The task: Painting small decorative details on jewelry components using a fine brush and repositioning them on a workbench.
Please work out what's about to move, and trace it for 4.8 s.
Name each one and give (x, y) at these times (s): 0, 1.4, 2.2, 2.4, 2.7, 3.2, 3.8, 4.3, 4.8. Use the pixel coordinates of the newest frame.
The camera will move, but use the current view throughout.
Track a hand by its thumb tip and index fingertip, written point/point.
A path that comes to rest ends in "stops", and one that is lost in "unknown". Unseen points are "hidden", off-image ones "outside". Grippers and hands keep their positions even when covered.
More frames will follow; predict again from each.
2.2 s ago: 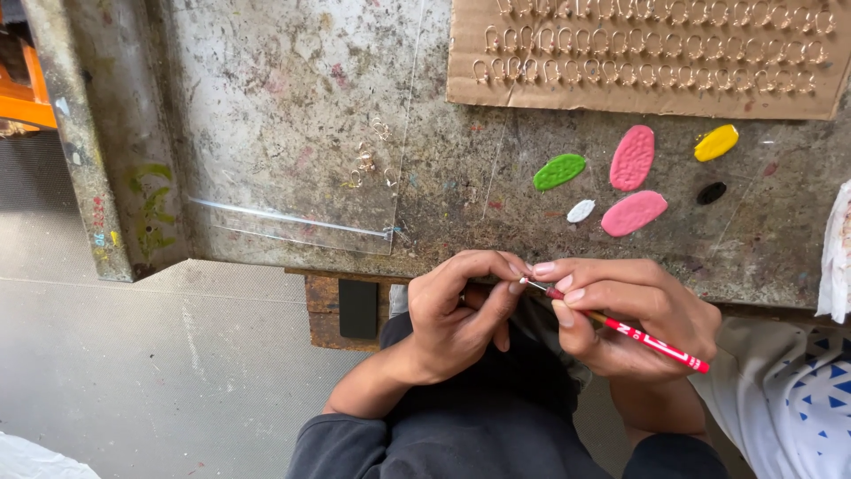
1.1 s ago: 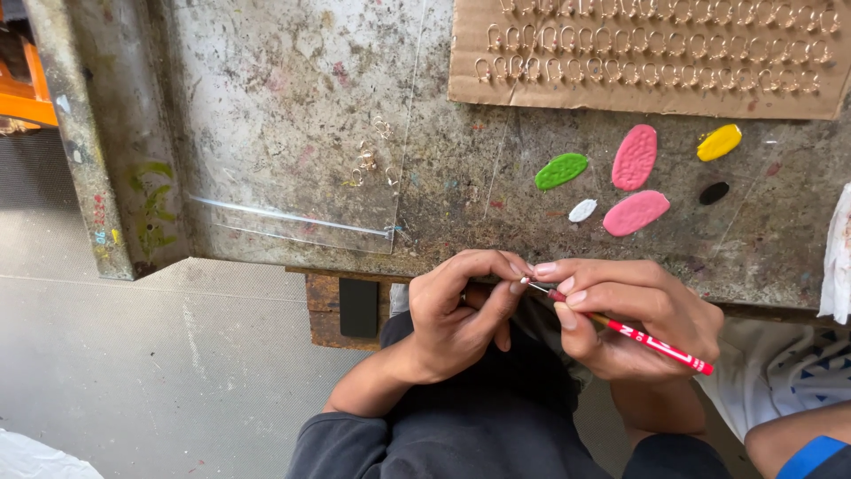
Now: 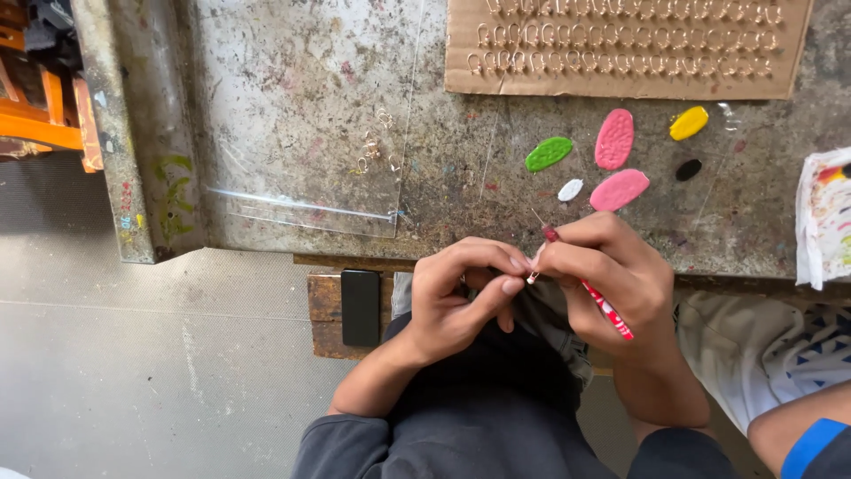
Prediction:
red fine-tipped paintbrush: (586, 285) outside (814, 285) outside (761, 331) (798, 200) (788, 197) (799, 252) (623, 284)
small gold earring: (532, 277) (524, 276) (521, 271) (520, 271) (522, 271) (524, 272) (525, 271) (519, 288) (521, 240)
left hand: (517, 278)/(518, 269) (514, 269)/(510, 266) (511, 262)/(509, 261) (509, 262)/(514, 257) (515, 263)/(517, 262) (517, 262)/(516, 264) (518, 262)/(517, 263) (503, 281)/(510, 277) (510, 232)/(511, 229)
right hand: (546, 242)/(533, 260) outside (835, 268)/(840, 268) (839, 354)/(808, 344) (731, 288)/(749, 282) (751, 175)/(750, 181) (739, 171)/(745, 174) (742, 227)/(771, 227) (557, 254)/(575, 260)

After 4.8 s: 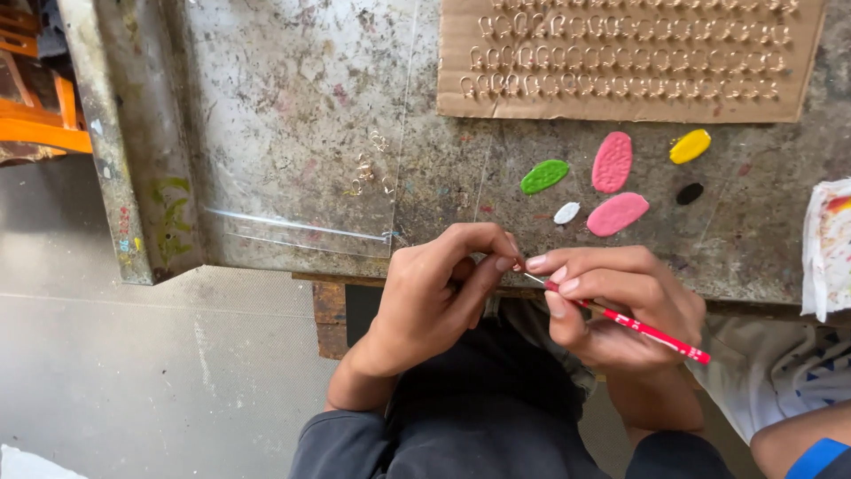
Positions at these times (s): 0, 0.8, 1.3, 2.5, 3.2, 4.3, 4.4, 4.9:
red fine-tipped paintbrush: (620, 318) (606, 313) (604, 311) (784, 236) (633, 340) (591, 319) stops
right hand: (553, 284)/(570, 291) (548, 281)/(558, 284) (547, 280)/(559, 284) (725, 198)/(737, 206) (568, 314)/(585, 313) (541, 284)/(553, 286) stops

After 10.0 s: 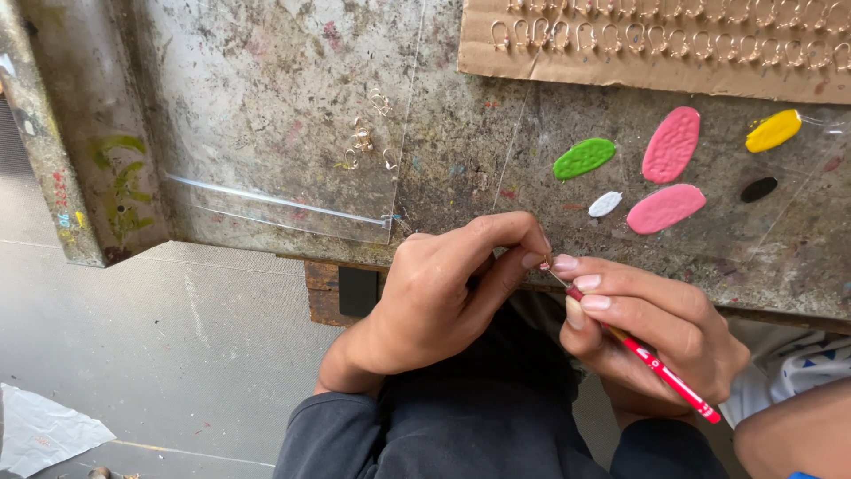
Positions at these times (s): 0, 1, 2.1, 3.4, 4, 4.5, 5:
red fine-tipped paintbrush: (634, 346) (640, 351) outside outside outside (629, 347) (605, 340)
small gold earring: (544, 265) (545, 267) (535, 298) (520, 279) stops
left hand: (528, 254)/(534, 246) (530, 254)/(536, 246) (515, 283)/(514, 295) (504, 270)/(500, 276) (504, 268)/(500, 271) (502, 272)/(498, 262) (500, 270)/(500, 261)
right hand: (573, 300)/(595, 305) (576, 305)/(598, 309) outside outside outside (559, 300)/(579, 313) (549, 304)/(565, 310)

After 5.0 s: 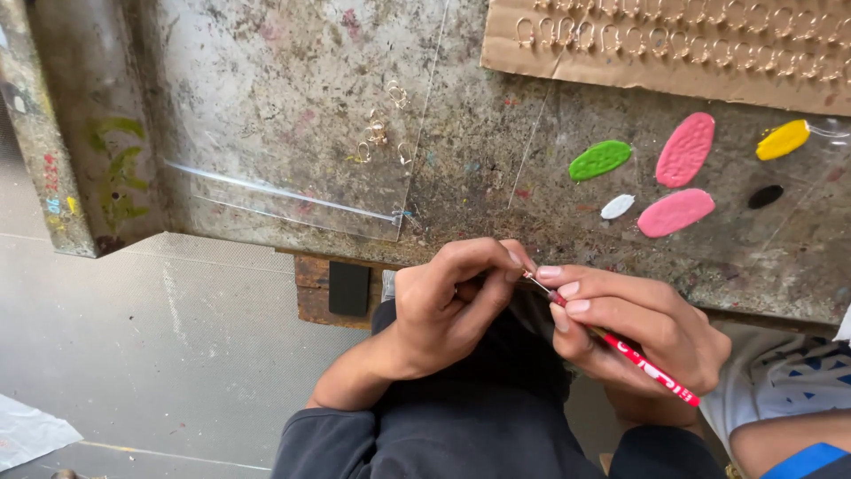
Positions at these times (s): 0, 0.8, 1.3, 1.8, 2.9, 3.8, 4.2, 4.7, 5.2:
right hand: (559, 305)/(575, 312) (553, 312)/(571, 312) (558, 317)/(578, 313) (558, 321)/(581, 313) (557, 315)/(578, 314) (553, 317)/(575, 318) (553, 318)/(572, 318) (554, 324)/(577, 316) (555, 326)/(577, 317)

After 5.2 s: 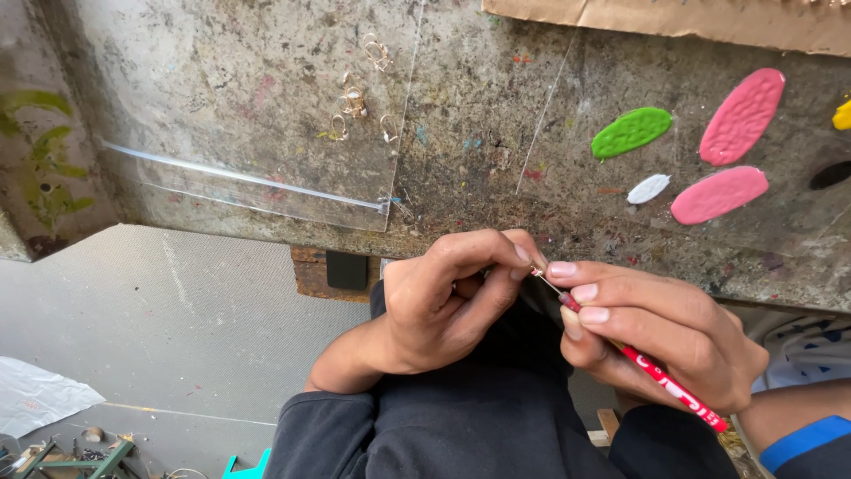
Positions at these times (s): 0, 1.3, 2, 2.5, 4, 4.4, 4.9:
red fine-tipped paintbrush: (632, 351) outside outside (686, 348) (656, 335) (664, 338) (693, 400)
small gold earring: (536, 271) (529, 292) (533, 283) (534, 280) (531, 281) (532, 282) (530, 291)
left hand: (519, 264)/(515, 254) (507, 281)/(517, 279) (512, 271)/(522, 269) (515, 272)/(521, 263) (512, 272)/(519, 265) (513, 275)/(516, 266) (514, 283)/(521, 274)
right hand: (567, 324)/(594, 318) (839, 258)/outside outside (586, 302)/(616, 317) (573, 284)/(593, 303) (581, 292)/(606, 303) (621, 351)/(645, 354)

